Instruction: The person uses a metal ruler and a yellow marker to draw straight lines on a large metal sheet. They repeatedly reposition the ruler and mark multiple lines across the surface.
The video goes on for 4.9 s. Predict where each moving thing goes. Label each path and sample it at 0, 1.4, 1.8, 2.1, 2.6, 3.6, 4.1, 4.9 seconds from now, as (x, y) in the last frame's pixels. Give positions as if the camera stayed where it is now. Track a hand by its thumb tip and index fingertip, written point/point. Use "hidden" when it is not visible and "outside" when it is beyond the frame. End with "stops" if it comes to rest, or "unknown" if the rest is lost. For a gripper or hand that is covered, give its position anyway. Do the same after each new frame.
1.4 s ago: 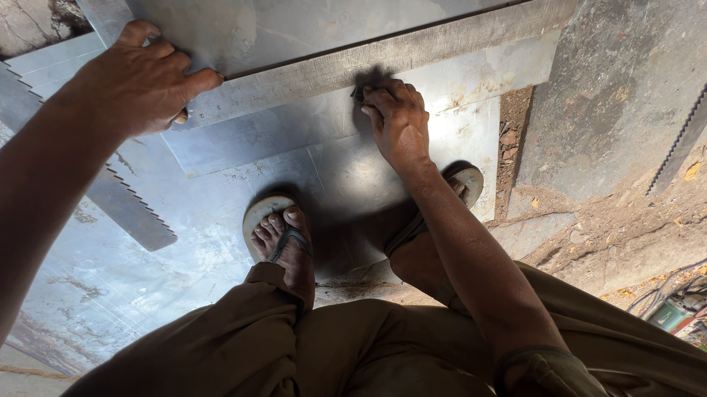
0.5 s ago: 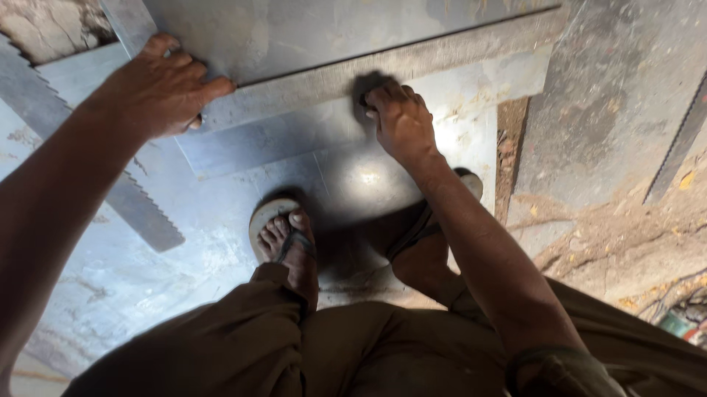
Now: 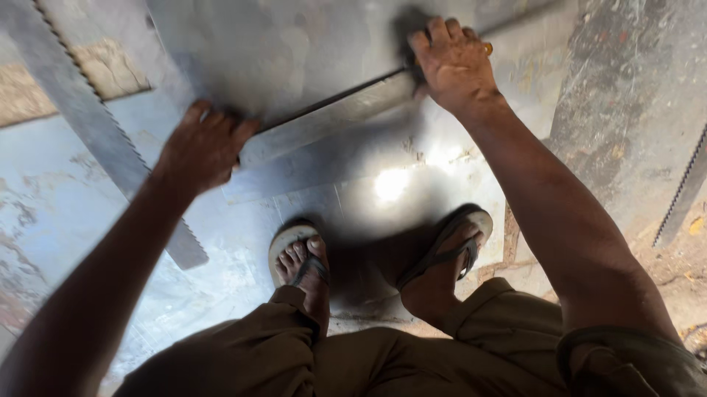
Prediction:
L-shaped metal ruler: (381, 97) outside outside outside outside outside outside outside
small yellow and black marker: (486, 49) outside outside outside outside outside outside outside
left hand: (235, 166)/(253, 120) (254, 175)/(226, 138) (243, 170)/(222, 137) (240, 178)/(224, 143) (230, 178)/(221, 152) (109, 19)/(44, 29) (129, 35)/(57, 39) outside
right hand: (418, 89)/(423, 43) outside outside outside outside outside outside outside

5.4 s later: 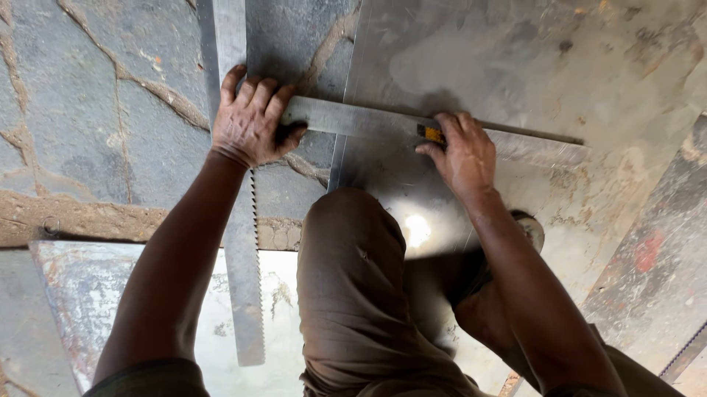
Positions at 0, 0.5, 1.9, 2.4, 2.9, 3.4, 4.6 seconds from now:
L-shaped metal ruler: (407, 127) (407, 125) (408, 128) (407, 128) (405, 125) (404, 129) (529, 152)
small yellow and black marker: (430, 133) (434, 124) (392, 157) (366, 153) (356, 143) (359, 152) (570, 153)
left hand: (302, 129)/(287, 83) (296, 125)/(281, 83) (299, 127)/(285, 86) (297, 129)/(284, 88) (291, 127)/(283, 90) (296, 129)/(283, 88) (423, 143)/(425, 112)
right hand: (416, 151)/(440, 116) (416, 148)/(441, 114) (397, 168)/(399, 152) (365, 164)/(370, 149) (359, 156)/(363, 141) (364, 156)/(362, 145) (543, 172)/(575, 139)

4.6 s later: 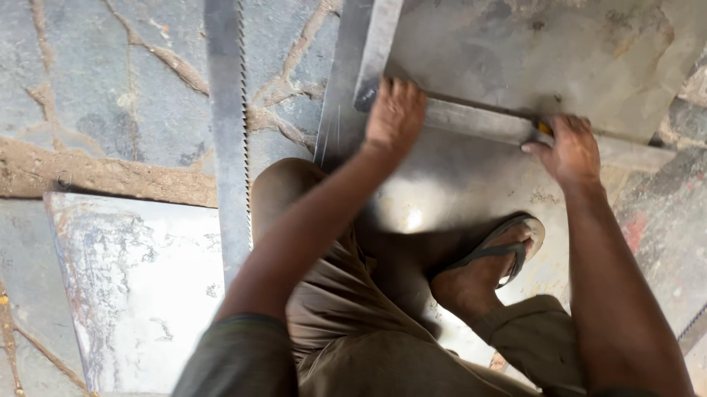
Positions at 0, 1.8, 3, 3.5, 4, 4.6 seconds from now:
small yellow and black marker: (544, 130) (518, 135) (461, 150) (454, 165) (461, 154) (516, 165)
left hand: (405, 117)/(406, 87) (382, 116)/(389, 93) (382, 112)/(387, 99) (382, 123)/(388, 102) (382, 118)/(388, 100) (381, 117)/(387, 97)
right hand: (519, 149)/(548, 117) (507, 155)/(529, 132) (457, 161)/(465, 151) (452, 178)/(456, 172) (461, 168)/(467, 157) (510, 174)/(522, 165)

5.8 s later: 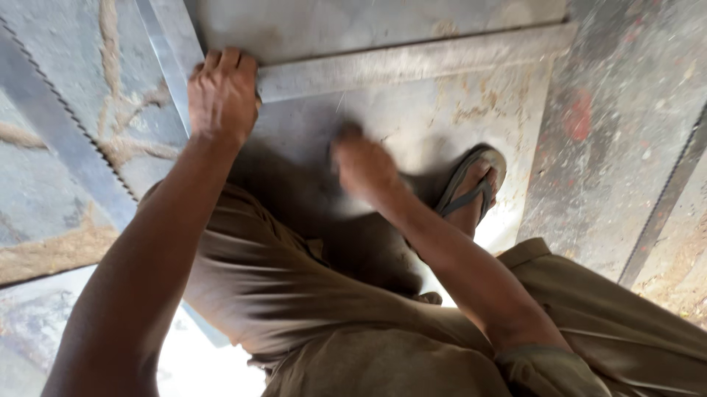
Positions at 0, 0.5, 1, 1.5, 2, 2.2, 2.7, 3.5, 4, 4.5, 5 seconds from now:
L-shaped metal ruler: (389, 64) (393, 57) (392, 63) (390, 59) (394, 63) (381, 66) outside outside outside outside outside
small yellow and black marker: (336, 154) (373, 93) (371, 116) (368, 88) (381, 156) (410, 62) outside outside outside outside outside
left hand: (246, 83)/(246, 68) (250, 87)/(245, 64) (250, 87)/(245, 65) (253, 90)/(245, 65) (247, 82)/(246, 63) (248, 69)/(248, 55) outside outside outside outside outside
right hand: (352, 147)/(347, 141) (373, 106)/(375, 93) (380, 131)/(381, 130) (373, 103)/(374, 91) (383, 165)/(384, 154) (401, 94)/(418, 55) (358, 2)/outside outside outside outside outside

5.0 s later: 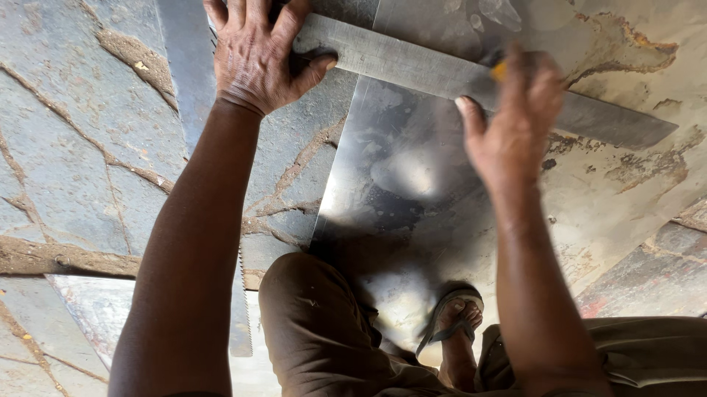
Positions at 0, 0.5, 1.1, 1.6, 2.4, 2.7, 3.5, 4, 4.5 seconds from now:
L-shaped metal ruler: (453, 77) (451, 78) (454, 77) (457, 80) (451, 79) (542, 117) (564, 130) (562, 126) (587, 131)
small yellow and black marker: (497, 68) (385, 96) (385, 105) (381, 93) (472, 68) (589, 115) (613, 126) (618, 123) (512, 174)
left hand: (318, 67)/outside (320, 66)/outside (322, 63)/(294, 11) (320, 63)/(294, 9) (319, 61)/(292, 10) (416, 75)/(423, 33) (447, 99)/(461, 67) (451, 97)/(459, 63) (436, 85)/(455, 66)
right hand: (455, 103)/(499, 54) (384, 112)/(390, 96) (386, 134)/(382, 123) (395, 118)/(396, 110) (457, 108)/(497, 62) (541, 140)/(600, 92) (571, 149)/(616, 121) (574, 148)/(621, 125) (515, 187)/(523, 180)

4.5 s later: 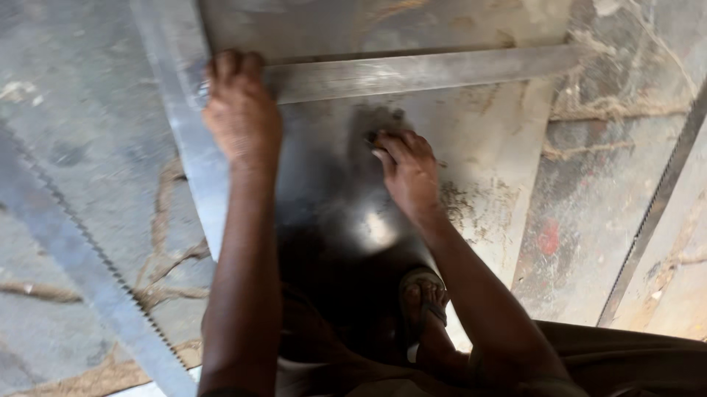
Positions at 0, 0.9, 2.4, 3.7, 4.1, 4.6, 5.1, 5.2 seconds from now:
L-shaped metal ruler: (403, 73) (415, 70) (414, 71) (402, 72) (402, 74) (392, 79) (386, 74) (385, 73)
small yellow and black marker: (373, 139) (368, 172) (380, 104) (397, 122) (382, 104) (424, 55) hidden hidden
left hand: (253, 88)/(256, 65) (270, 105)/(259, 64) (268, 110)/(258, 70) (247, 96)/(255, 66) (249, 100)/(255, 70) (248, 92)/(257, 66) (249, 95)/(255, 90) (260, 106)/(253, 87)
right hand: (383, 149)/(385, 140) (367, 160)/(369, 152) (393, 124)/(390, 116) (395, 146)/(397, 137) (387, 118)/(390, 104) (409, 99)/(423, 55) (421, 96)/(422, 55) (423, 99)/(426, 56)

